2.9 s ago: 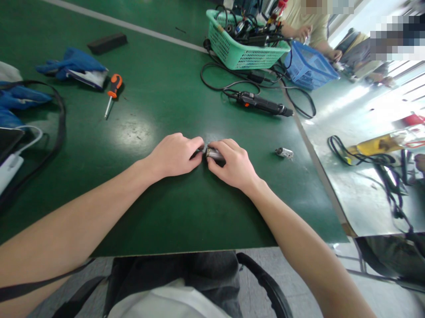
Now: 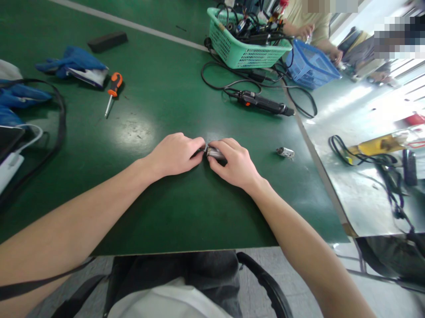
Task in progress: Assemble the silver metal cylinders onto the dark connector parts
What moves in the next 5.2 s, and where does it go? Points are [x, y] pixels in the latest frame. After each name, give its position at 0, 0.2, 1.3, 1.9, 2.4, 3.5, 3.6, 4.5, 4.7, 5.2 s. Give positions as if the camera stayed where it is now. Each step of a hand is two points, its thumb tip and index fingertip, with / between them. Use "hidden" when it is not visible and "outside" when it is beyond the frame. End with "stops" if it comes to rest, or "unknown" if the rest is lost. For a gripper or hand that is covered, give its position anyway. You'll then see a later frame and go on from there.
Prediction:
larger silver metal cylinder: [216, 153] [216, 153] [215, 153] [245, 123] hidden [211, 137] [214, 138] [222, 139] stops
small silver and black cylinder: [286, 152] [286, 152] [286, 152] [276, 143] [271, 138] [209, 147] [216, 147] [215, 162] stops
small dark metal-tipped tool: [199, 151] [199, 151] [199, 151] [197, 151] [197, 151] [197, 145] [197, 145] hidden hidden [198, 160]
left hand: [201, 152]/[199, 151] [201, 152]/[199, 150] [203, 153]/[198, 152] [203, 154]/[195, 153] [201, 153]/[194, 153] [197, 146]/[196, 143] [197, 146]/[197, 143] [199, 148]/[213, 137] [198, 148]/[214, 137] [203, 162]/[202, 159]
right hand: [212, 157]/[206, 149] [211, 158]/[207, 149] [213, 158]/[205, 147] [248, 127]/[238, 123] [275, 139]/[268, 136] [210, 145]/[204, 132] [213, 150]/[209, 135] [212, 167]/[211, 160] [211, 168]/[211, 162] [212, 167]/[207, 159]

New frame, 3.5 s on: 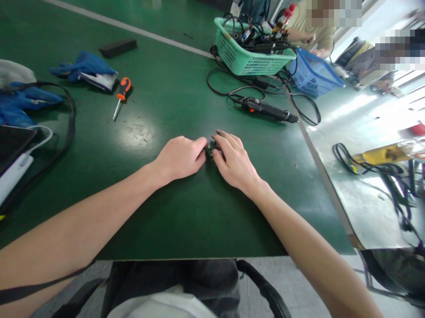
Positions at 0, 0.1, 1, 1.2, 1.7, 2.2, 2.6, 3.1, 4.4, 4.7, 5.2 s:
larger silver metal cylinder: [217, 144] [221, 145] [228, 146] stops
small silver and black cylinder: [216, 154] [223, 154] [222, 169] stops
small dark metal-tipped tool: [203, 151] [203, 151] hidden hidden [204, 166] stops
left hand: [203, 152]/[202, 149] [203, 152]/[202, 149] [205, 154]/[219, 143] [204, 154]/[220, 143] [209, 168]/[208, 165] [209, 169]/[202, 169] [210, 169]/[204, 169] stops
right hand: [216, 152]/[210, 138] [219, 157]/[216, 142] [218, 173]/[217, 167] [217, 174]/[217, 169] [218, 174]/[213, 165] stops

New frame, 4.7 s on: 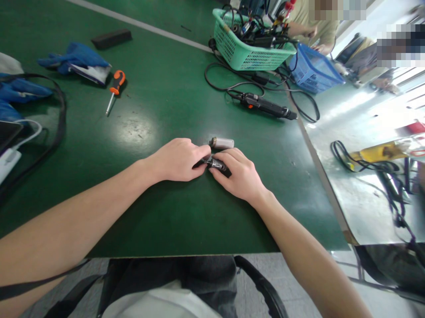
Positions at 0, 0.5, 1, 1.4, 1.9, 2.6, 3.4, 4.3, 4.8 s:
larger silver metal cylinder: [224, 143] [224, 143] [224, 143] [224, 143] [224, 143] [224, 143] [224, 143] [224, 143] [218, 156]
small silver and black cylinder: [217, 163] [218, 164] [218, 164] [218, 163] [218, 164] [218, 163] [276, 148] [282, 147] [286, 147]
left hand: [205, 164]/[201, 162] [204, 164]/[200, 162] [204, 164]/[199, 163] [204, 164]/[198, 164] [204, 164]/[199, 164] [206, 164]/[200, 163] [208, 170]/[200, 163] [206, 164]/[201, 162] [204, 158]/[203, 151]
right hand: [214, 169]/[211, 161] [214, 169]/[212, 160] [214, 169]/[212, 161] [215, 168]/[211, 160] [215, 168]/[211, 160] [215, 169]/[211, 160] [278, 153]/[271, 146] [252, 149]/[248, 127] [215, 161]/[212, 152]

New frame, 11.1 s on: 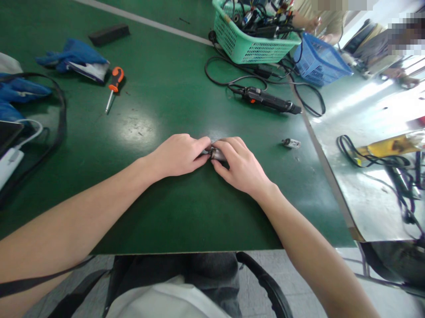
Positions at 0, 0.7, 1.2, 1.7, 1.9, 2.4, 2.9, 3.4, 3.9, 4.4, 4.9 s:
larger silver metal cylinder: [219, 154] [241, 128] [280, 128] [253, 133] [214, 132] [206, 137] [211, 135] stops
small silver and black cylinder: [291, 143] [288, 142] [287, 141] [249, 147] [207, 148] [203, 149] [214, 151] [217, 156] [215, 157] [216, 154] [214, 150]
small dark metal-tipped tool: [203, 154] [202, 153] [202, 154] [200, 150] [198, 142] [194, 137] [196, 143] [198, 149] [200, 155] stops
left hand: [207, 155]/[203, 151] [207, 157]/[201, 155] [205, 157]/[200, 156] [201, 152]/[204, 149] [197, 144]/[202, 141] [194, 140]/[198, 134] [198, 141]/[206, 132] [199, 144]/[206, 135] [202, 159]/[199, 156] [202, 157]/[200, 156] [204, 156]/[200, 155]
right hand: [216, 160]/[209, 149] [246, 133]/[236, 128] [280, 131]/[274, 125] [251, 153]/[243, 133] [216, 153]/[205, 132] [200, 155]/[197, 131] [213, 155]/[210, 148] [215, 162]/[214, 153] [213, 163]/[209, 153] [213, 161]/[209, 152] [211, 159]/[209, 150]

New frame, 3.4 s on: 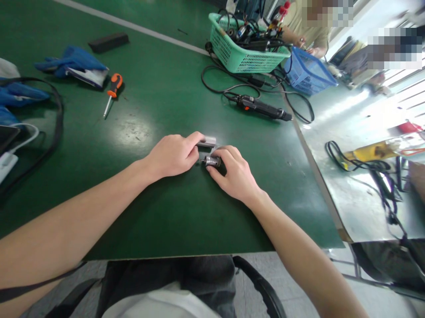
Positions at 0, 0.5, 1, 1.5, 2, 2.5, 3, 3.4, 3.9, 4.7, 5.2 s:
left hand: [195, 149]/[202, 141] [198, 164]/[195, 161] [198, 162]/[196, 161] [200, 160]/[196, 160] stops

